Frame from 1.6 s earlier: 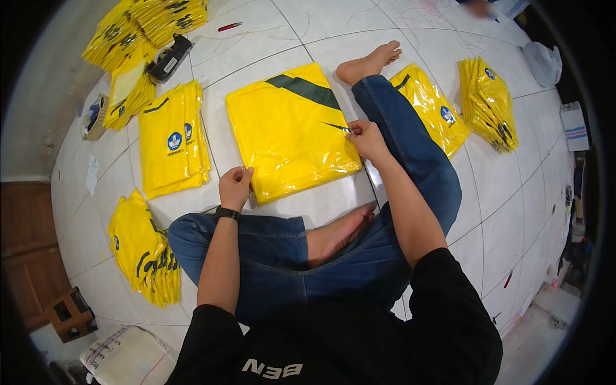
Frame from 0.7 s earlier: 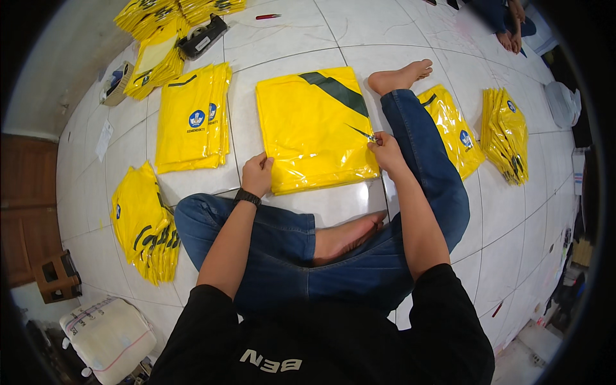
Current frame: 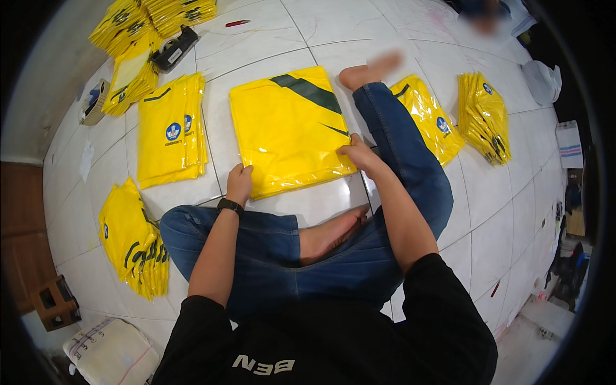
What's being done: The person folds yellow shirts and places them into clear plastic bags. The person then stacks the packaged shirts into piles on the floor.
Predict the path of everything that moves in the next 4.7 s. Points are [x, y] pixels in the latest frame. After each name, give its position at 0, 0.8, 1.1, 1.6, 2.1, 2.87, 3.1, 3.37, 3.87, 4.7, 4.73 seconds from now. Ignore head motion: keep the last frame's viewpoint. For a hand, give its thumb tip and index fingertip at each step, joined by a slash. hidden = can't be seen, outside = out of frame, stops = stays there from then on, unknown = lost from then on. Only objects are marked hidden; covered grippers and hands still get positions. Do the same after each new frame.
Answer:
left hand: [248, 165]/[250, 168] [247, 170]/[243, 173] [247, 169]/[243, 172] [248, 171]/[241, 169] [250, 172]/[243, 170] [248, 171]/[243, 170] [247, 173]/[243, 166] [248, 171]/[244, 165] [291, 105]/[281, 83] [294, 121]/[289, 100] [294, 133]/[290, 115]
right hand: [337, 150]/[345, 141] [341, 159]/[351, 151] [338, 157]/[347, 154] [345, 161]/[353, 155] [346, 157]/[353, 154] [345, 155]/[350, 150] [343, 157]/[348, 154] [343, 157]/[348, 155] [286, 158]/[296, 126] [296, 166]/[300, 141] [304, 167]/[306, 145]

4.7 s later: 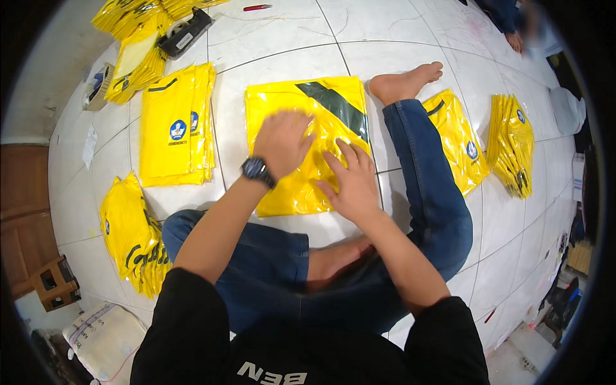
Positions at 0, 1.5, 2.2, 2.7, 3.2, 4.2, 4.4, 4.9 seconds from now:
bagged yellow shirt: [168, 126] [162, 126] [256, 338] [307, 147] [307, 149] [289, 150] stops
bagged yellow shirt: hidden hidden [172, 127] [172, 127] [172, 127] [173, 126] [168, 128] [142, 213]
left hand: [312, 142]/[310, 120] [186, 142]/[178, 138] [148, 245]/[165, 222] [262, 174]/[262, 176] [254, 171]/[251, 171] [198, 164]/[194, 150] [188, 159]/[186, 145] unknown
right hand: [320, 182]/[324, 158] [325, 205]/[329, 175] [387, 196]/[338, 192] [369, 152]/[368, 145] [364, 158]/[370, 151] [375, 157]/[380, 144] [372, 158]/[377, 143] [271, 207]/[293, 152]

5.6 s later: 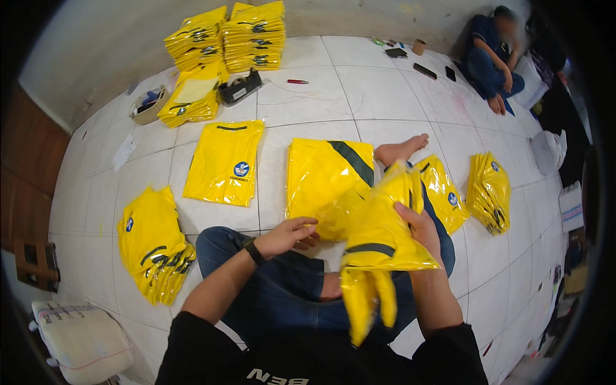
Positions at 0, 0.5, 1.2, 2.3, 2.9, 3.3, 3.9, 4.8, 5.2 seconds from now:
bagged yellow shirt: [385, 241] [333, 185] [337, 180] [348, 186] [338, 171] [338, 171] [338, 171] hidden hidden
bagged yellow shirts: [224, 163] [224, 163] [224, 163] [224, 163] [235, 152] [244, 143] [285, 131] [374, 172] [342, 179]
left hand: [312, 225]/[317, 220] [295, 207]/[295, 204] [297, 199]/[289, 208] [288, 202]/[282, 196] [241, 202]/[236, 193] [252, 193]/[249, 184] [182, 81]/[195, 80] [308, 210]/[310, 203] [292, 201]/[287, 198]
right hand: [399, 204]/[393, 190] [374, 207]/[384, 197] [379, 205]/[384, 204] [371, 205]/[376, 203] [384, 201]/[388, 195] [387, 202]/[388, 198] [320, 210]/[337, 172] [411, 153]/[397, 140] [379, 196]/[382, 195]

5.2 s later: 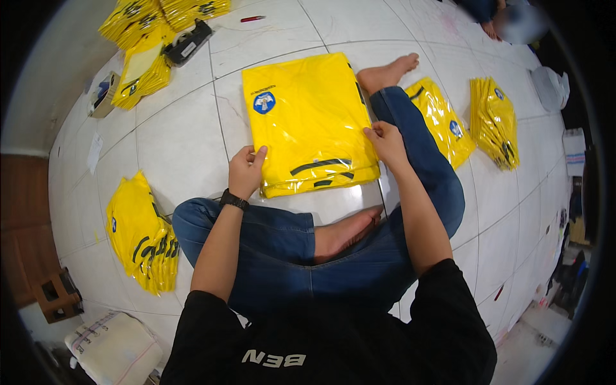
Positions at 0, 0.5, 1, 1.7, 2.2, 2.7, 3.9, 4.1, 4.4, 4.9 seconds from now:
bagged yellow shirts: [308, 120] [308, 122] [311, 124] [317, 122] [313, 124] [267, 41] [257, 28] stops
left hand: [265, 151]/[260, 148] [256, 153]/[251, 141] [249, 150]/[262, 149] [246, 128]/[267, 134] [249, 111]/[273, 114] [213, 19]/[235, 22] [174, 237]/[178, 230] [172, 215]/[173, 210] [134, 230]/[129, 225] [147, 239]/[137, 230]
right hand: [367, 129]/[371, 126] [363, 136]/[364, 125] [370, 135]/[364, 143] [382, 119]/[370, 126] [371, 101]/[347, 112] [309, 8]/[297, 21] [425, 95]/[423, 94] [425, 102]/[425, 96] [419, 104]/[421, 95] [420, 107]/[421, 98]

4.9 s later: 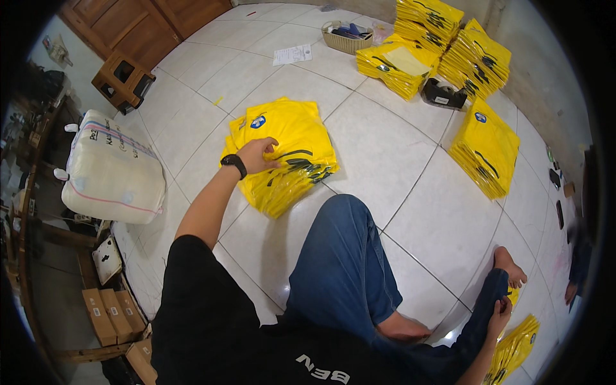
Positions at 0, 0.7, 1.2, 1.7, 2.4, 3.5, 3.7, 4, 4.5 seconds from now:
bagged yellow shirt: [286, 133] [292, 130] [288, 129] [438, 187] [441, 251] [452, 248] [443, 244] stops
bagged yellow shirt: hidden hidden hidden [260, 131] [260, 131] [260, 131] [260, 131] [267, 130] [270, 139]
left hand: [276, 166]/[276, 150] [280, 161]/[279, 151] [261, 151]/[264, 144] [478, 66]/[474, 71] [402, 244]/[394, 237] [464, 249]/[470, 230] [443, 200]/[446, 188] [263, 156]/[261, 146] [267, 177]/[267, 166]
right hand: [498, 301]/[504, 297] [482, 297]/[488, 288] [471, 302]/[477, 292] [436, 303]/[483, 270] [441, 293]/[442, 291] [428, 267]/[450, 257] [431, 265]/[452, 256] [447, 271]/[465, 260] [446, 283]/[457, 272]

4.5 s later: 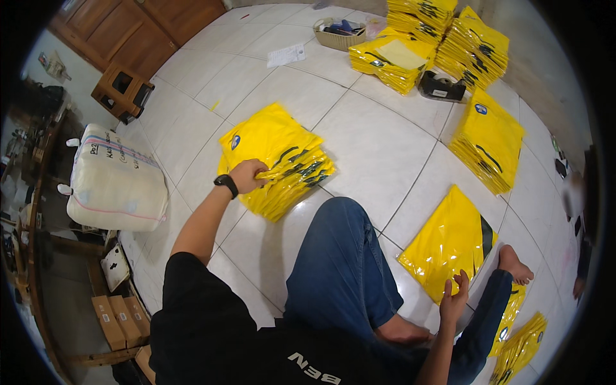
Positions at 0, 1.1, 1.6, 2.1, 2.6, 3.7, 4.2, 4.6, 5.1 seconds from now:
bagged yellow shirt: [268, 142] [458, 318] [444, 244] [442, 241] [441, 236] [443, 233] [440, 234] [441, 236] [441, 247]
left hand: [264, 182]/[264, 170] [426, 246]/[426, 238] [419, 235]/[410, 231] [417, 221]/[409, 220] [412, 223]/[410, 217] [412, 221]/[403, 218] [408, 223]/[401, 218] [409, 226]/[407, 214] [467, 241]/[477, 220]
right hand: [450, 283]/[461, 272] [494, 303]/[494, 293] [458, 287]/[462, 284] [457, 285]/[458, 287] [460, 281]/[459, 283] [463, 282]/[463, 286] [456, 284]/[458, 285] [456, 286]/[461, 285] [432, 262]/[452, 252]

